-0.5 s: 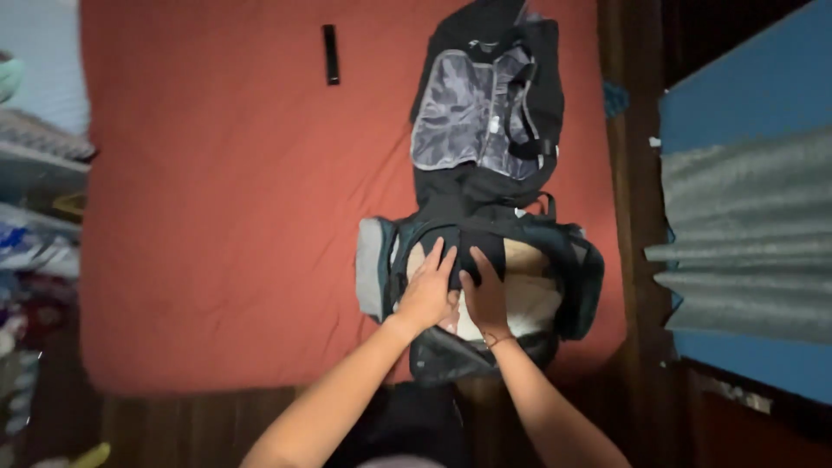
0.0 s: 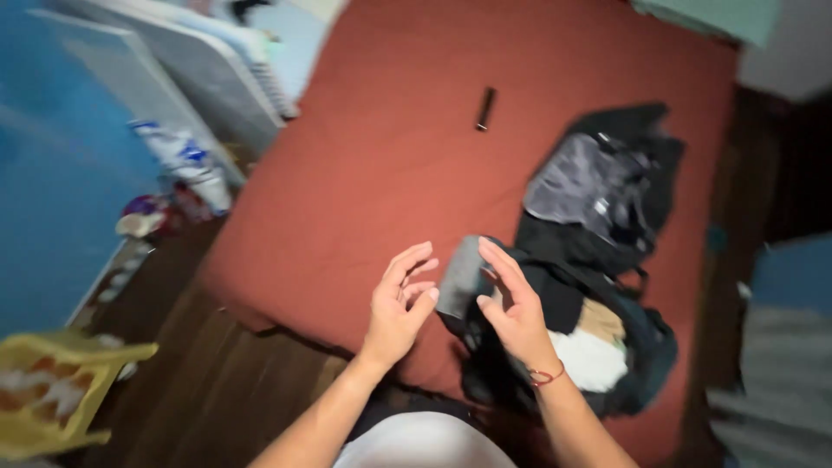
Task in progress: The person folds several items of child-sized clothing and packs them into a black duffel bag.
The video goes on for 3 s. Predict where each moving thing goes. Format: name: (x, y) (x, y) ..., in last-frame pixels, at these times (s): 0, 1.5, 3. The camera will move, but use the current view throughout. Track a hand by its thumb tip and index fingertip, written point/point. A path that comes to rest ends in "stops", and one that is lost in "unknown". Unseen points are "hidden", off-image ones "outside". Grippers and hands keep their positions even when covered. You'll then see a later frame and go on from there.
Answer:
left hand: (434, 295)/(427, 251) outside outside
right hand: (483, 299)/(482, 252) outside outside

